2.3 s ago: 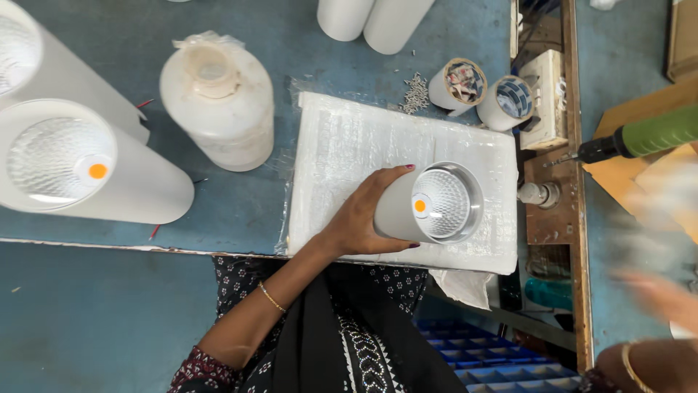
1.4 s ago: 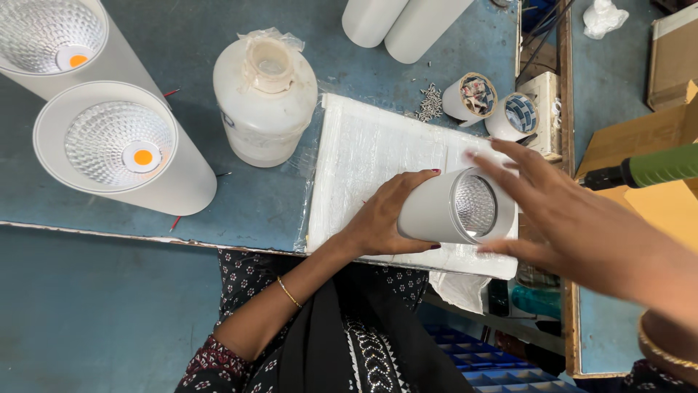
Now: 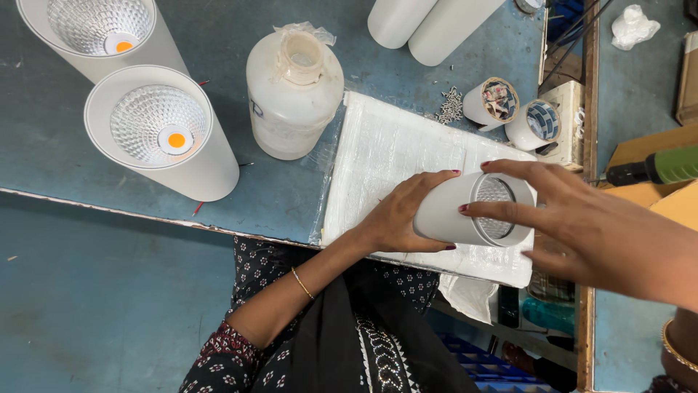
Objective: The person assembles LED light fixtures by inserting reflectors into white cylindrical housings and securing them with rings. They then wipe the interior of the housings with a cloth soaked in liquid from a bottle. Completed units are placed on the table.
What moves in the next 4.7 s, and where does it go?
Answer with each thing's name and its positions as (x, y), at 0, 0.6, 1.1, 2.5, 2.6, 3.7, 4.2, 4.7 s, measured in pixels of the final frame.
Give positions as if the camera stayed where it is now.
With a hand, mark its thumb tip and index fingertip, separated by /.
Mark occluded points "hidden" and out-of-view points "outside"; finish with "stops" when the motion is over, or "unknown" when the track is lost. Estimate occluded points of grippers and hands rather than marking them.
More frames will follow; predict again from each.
white cylindrical light housing: (469, 209) (470, 209) (465, 207) (459, 197) (461, 199) (462, 201) (463, 200) (464, 206)
faceted silver reflector: (494, 207) (492, 207) (487, 205) (473, 185) (476, 189) (474, 192) (473, 194) (475, 200)
white retaining ring: (504, 209) (501, 208) (495, 206) (479, 180) (481, 180) (480, 189) (477, 191) (476, 197)
left hand: (450, 250)/(457, 174) (450, 250)/(456, 175) (448, 246)/(451, 169) (515, 172)/(492, 164) (515, 178)/(498, 162) (489, 152)/(485, 159) (484, 156)/(480, 164) (497, 177)/(483, 166)
right hand: (516, 253)/(465, 198) (503, 250)/(468, 188) (528, 211)/(532, 172) (473, 219)/(502, 156) (462, 213)/(502, 158) (500, 219)/(507, 158) (513, 219)/(503, 156) (478, 226)/(518, 157)

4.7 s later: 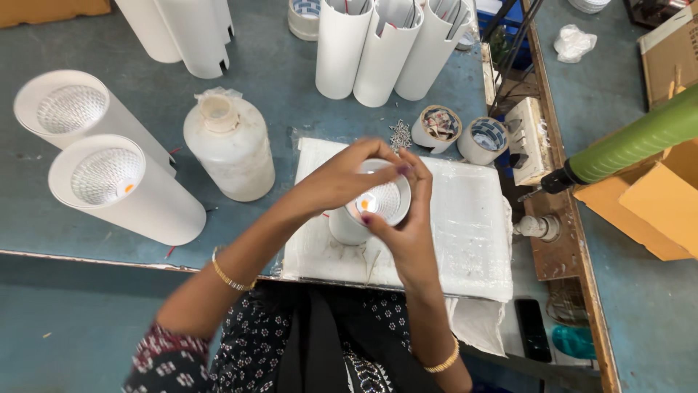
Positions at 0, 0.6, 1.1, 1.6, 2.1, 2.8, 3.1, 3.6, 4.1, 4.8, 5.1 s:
faceted silver reflector: (377, 196) (381, 196) (384, 191) (384, 192) (381, 192) (379, 196) (374, 198) (378, 196) (375, 200) (368, 201) (364, 202)
white retaining ring: (377, 193) (384, 191) (387, 186) (387, 186) (385, 189) (382, 191) (377, 196) (381, 193) (378, 195) (370, 198) (365, 201)
left hand: (396, 173)/(391, 168) (401, 171)/(399, 165) (408, 176)/(399, 162) (412, 175)/(391, 160) (403, 164)/(378, 168) (413, 181)/(386, 165) (388, 155)/(396, 174) (404, 167)/(397, 174) (409, 185)/(382, 171) (398, 178)/(382, 175) (391, 161)/(394, 174)
right hand: (365, 214)/(404, 151) (381, 217)/(409, 151) (371, 214)/(407, 147) (372, 221)/(404, 146) (381, 224)/(402, 149) (364, 221)/(406, 148) (406, 208)/(410, 149) (385, 219)/(409, 151) (363, 226)/(399, 154) (366, 226)/(393, 158) (392, 215)/(392, 161)

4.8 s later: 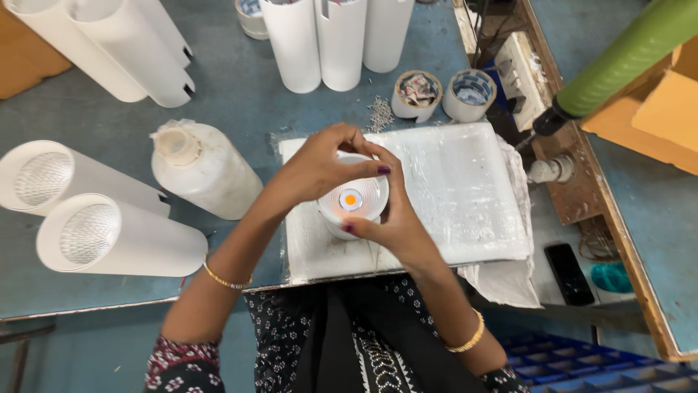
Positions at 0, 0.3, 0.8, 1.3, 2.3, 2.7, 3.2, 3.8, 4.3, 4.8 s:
white cylindrical light housing: (352, 196) (349, 200) (358, 190) (362, 192) (357, 191) (343, 196) (332, 197) (332, 201) (316, 201) (335, 204)
faceted silver reflector: (352, 192) (349, 194) (359, 189) (365, 189) (359, 191) (343, 195) (328, 196) (328, 199) (313, 199) (330, 202)
white retaining ring: (353, 189) (350, 193) (360, 186) (366, 185) (362, 189) (340, 194) (325, 194) (324, 198) (308, 197) (326, 200)
left hand: (378, 161)/(362, 161) (365, 146)/(375, 157) (336, 166)/(362, 150) (375, 160)/(358, 157) (362, 151)/(372, 161) (345, 175)/(358, 160) (332, 172)/(332, 164) (330, 170)/(341, 170) (280, 201)/(290, 166) (302, 187)/(304, 166)
right hand: (350, 220)/(368, 141) (377, 202)/(369, 144) (392, 181)/(372, 160) (364, 215)/(370, 152) (381, 205)/(374, 133) (348, 227)/(352, 161) (336, 231)/(350, 149) (353, 222)/(342, 152) (357, 189)/(367, 212) (363, 196)/(374, 198)

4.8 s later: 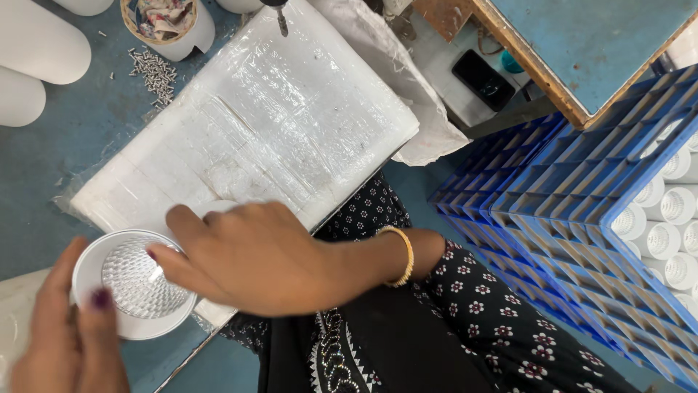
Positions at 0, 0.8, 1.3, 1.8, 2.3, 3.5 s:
white cylindrical light housing: (153, 275) outside outside outside outside outside
faceted silver reflector: (143, 279) (167, 240) (164, 234) (168, 247) (156, 241) (171, 222)
white retaining ring: (134, 284) (166, 239) (164, 230) (169, 246) (157, 240) (171, 217)
left hand: (98, 287)/(83, 252) (145, 269)/(30, 223) (114, 219)/(114, 212) (102, 265)/(116, 223) (133, 291)/(44, 248) (98, 252)/(99, 218)
right hand: (156, 263)/(191, 232) (186, 188)/(194, 176) (174, 218)/(172, 179) (193, 213)/(143, 167) (155, 185)/(225, 188) (166, 164)/(229, 163)

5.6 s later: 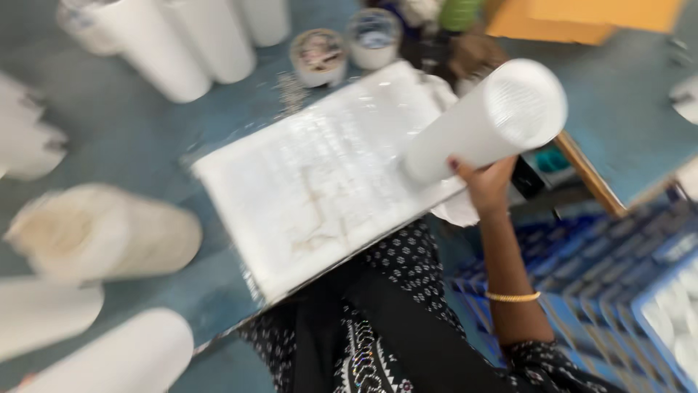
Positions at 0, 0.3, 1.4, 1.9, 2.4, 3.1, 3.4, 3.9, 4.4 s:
white cylindrical light housing: (485, 122) outside outside stops
assembled white cylindrical LED fixture: hidden hidden (591, 170) outside (690, 115) hidden hidden hidden outside
assembled white cylindrical LED fixture: (44, 317) (44, 317) (44, 317) (44, 317) (44, 317) (44, 317) outside outside (390, 195)
faceted silver reflector: (519, 106) outside hidden hidden hidden hidden hidden hidden hidden
white retaining ring: (526, 103) outside hidden hidden hidden hidden hidden hidden hidden
right hand: (453, 162)/(483, 136) (649, 82)/outside (509, 239)/(526, 161) (671, 127)/outside (691, 91)/outside (409, 133)/(398, 128) (396, 137)/(386, 136) (370, 186)/(362, 183) (381, 256)/(378, 203)

